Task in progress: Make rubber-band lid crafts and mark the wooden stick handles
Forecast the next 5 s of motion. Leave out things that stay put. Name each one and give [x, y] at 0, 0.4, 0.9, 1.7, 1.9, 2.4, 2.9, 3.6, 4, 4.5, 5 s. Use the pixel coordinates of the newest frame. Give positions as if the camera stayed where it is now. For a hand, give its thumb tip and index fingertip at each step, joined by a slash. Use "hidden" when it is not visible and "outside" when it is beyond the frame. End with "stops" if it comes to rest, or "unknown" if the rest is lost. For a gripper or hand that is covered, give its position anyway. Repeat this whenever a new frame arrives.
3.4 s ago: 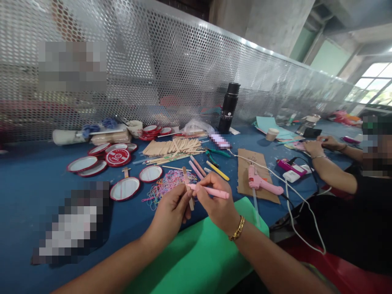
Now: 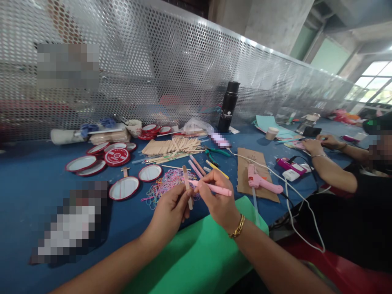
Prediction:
left hand: [195, 190]/[193, 203] [194, 190]/[193, 203] [195, 190]/[193, 202] [194, 190]/[193, 205] [194, 190]/[194, 203] [193, 192]/[191, 209] [196, 196]/[193, 213] [194, 192]/[193, 207] stops
right hand: [200, 183]/[199, 189] [200, 183]/[199, 189] [199, 183]/[199, 188] [201, 180]/[200, 188] [201, 177]/[201, 181] [193, 186]/[194, 178] [193, 186]/[195, 177] [200, 184]/[200, 190] [200, 184]/[199, 192] [202, 180]/[202, 190] [200, 182]/[199, 191]

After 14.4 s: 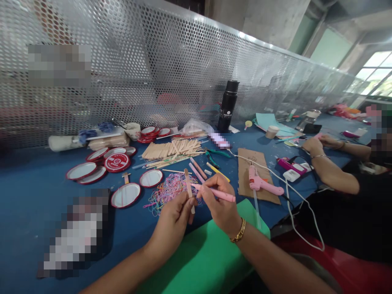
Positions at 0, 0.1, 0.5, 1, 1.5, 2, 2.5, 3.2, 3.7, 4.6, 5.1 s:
left hand: [195, 199]/[194, 212] [195, 199]/[194, 212] [195, 198]/[195, 212] [195, 199]/[194, 213] [195, 199]/[195, 212] [194, 198]/[194, 214] [196, 199]/[194, 218] [76, 194]/[92, 193] [80, 204]/[100, 185] [62, 207]/[72, 203] [222, 275]/[208, 264]
right hand: [204, 186]/[203, 193] [201, 187]/[201, 194] [201, 187]/[202, 194] [203, 186]/[203, 195] [202, 187]/[202, 195] [204, 183]/[203, 189] [195, 192]/[198, 186] [196, 193]/[197, 188] stops

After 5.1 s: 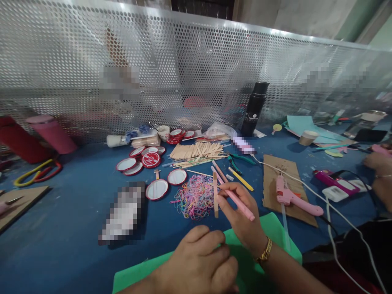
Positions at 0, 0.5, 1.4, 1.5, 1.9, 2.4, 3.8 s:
left hand: [244, 283]/[229, 268] [233, 259]/[227, 255] [125, 192]/[128, 185] [122, 195]/[126, 191] [98, 200]/[104, 194] [116, 202]/[120, 189] [116, 199]/[121, 190]

